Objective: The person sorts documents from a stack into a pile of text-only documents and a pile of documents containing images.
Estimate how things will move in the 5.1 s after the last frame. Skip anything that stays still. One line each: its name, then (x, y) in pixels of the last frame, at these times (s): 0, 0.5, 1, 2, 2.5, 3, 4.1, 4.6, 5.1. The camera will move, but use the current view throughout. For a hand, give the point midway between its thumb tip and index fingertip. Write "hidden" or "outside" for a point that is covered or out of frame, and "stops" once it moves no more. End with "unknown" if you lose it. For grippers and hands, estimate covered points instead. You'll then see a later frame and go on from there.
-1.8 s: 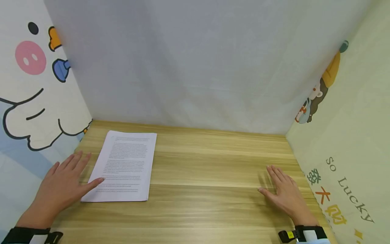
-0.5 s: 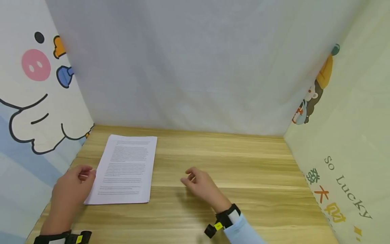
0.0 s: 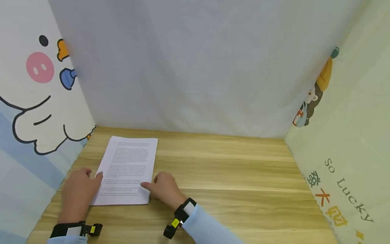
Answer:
text-only paper document: (127, 168) (126, 168) (126, 167) (128, 162) (142, 162) (164, 162) (213, 164) (231, 166) (241, 167)
left hand: (98, 171) (101, 176) (101, 174) (105, 164) (120, 162) (142, 165) (189, 168) (205, 169) (215, 168)
right hand: (148, 184) (147, 180) (149, 176) (155, 170) (168, 169) (188, 171) (234, 174) (251, 175) (260, 175)

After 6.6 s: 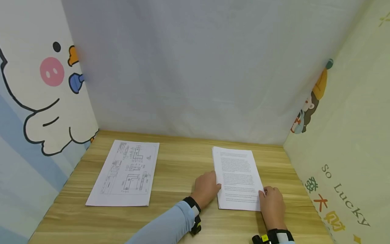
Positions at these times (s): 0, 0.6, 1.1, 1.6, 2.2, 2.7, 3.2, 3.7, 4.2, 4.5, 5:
technical drawing document: (128, 170) (128, 170) (128, 170) (128, 170) (128, 170) (128, 171) (128, 171) (127, 169) (129, 164) (131, 165) (139, 162)
left hand: (214, 180) (212, 175) (179, 160) (122, 163) (104, 174) (104, 173) (104, 171) (105, 169) (107, 167) (109, 167) (118, 164)
right hand: (257, 187) (249, 181) (205, 177) (168, 178) (152, 182) (150, 183) (150, 184) (150, 183) (152, 178) (152, 178) (162, 175)

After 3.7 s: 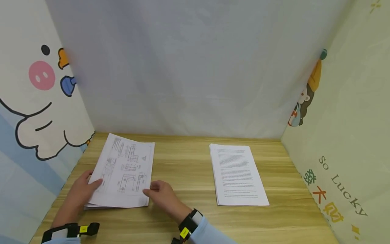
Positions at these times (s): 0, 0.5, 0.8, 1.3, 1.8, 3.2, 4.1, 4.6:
technical drawing document: (123, 170) (125, 165) (126, 165) (135, 162) (159, 162) (184, 170) stops
left hand: (102, 170) (104, 169) (106, 168) (114, 165) (140, 166) (165, 172) stops
right hand: (147, 183) (149, 178) (149, 178) (159, 174) (181, 173) (203, 180) (203, 186) (195, 182)

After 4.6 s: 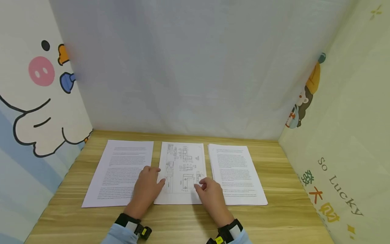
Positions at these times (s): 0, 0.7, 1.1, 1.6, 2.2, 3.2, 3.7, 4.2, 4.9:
text-only paper document: (122, 171) (122, 171) (122, 171) (124, 171) (120, 171) (123, 166) (133, 166) (157, 161) (193, 163)
left hand: (161, 171) (106, 171) (95, 177) (98, 179) (91, 175) (96, 169) (109, 168) (137, 167) (173, 168)
right hand: (194, 181) (161, 181) (147, 183) (145, 184) (145, 184) (144, 179) (154, 176) (180, 168) (214, 167)

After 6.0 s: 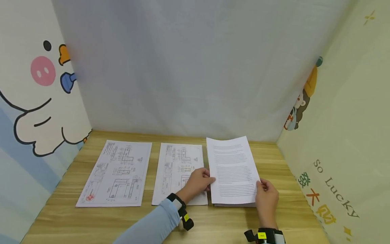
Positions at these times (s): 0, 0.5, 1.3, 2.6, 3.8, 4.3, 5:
left hand: (210, 175) (211, 177) (210, 175) (171, 166) (92, 174) (93, 174) (91, 172)
right hand: (253, 176) (254, 178) (253, 182) (206, 175) (143, 185) stops

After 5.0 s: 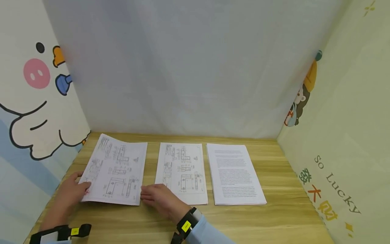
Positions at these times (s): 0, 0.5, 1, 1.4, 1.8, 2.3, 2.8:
technical drawing with red stamp: (116, 169) (118, 165) (122, 161) (130, 159) (149, 159) (173, 161) (183, 162)
left hand: (90, 174) (93, 171) (97, 168) (107, 167) (128, 168) (151, 168) (161, 167)
right hand: (142, 184) (138, 182) (142, 179) (152, 177) (170, 177) (193, 178) (202, 180)

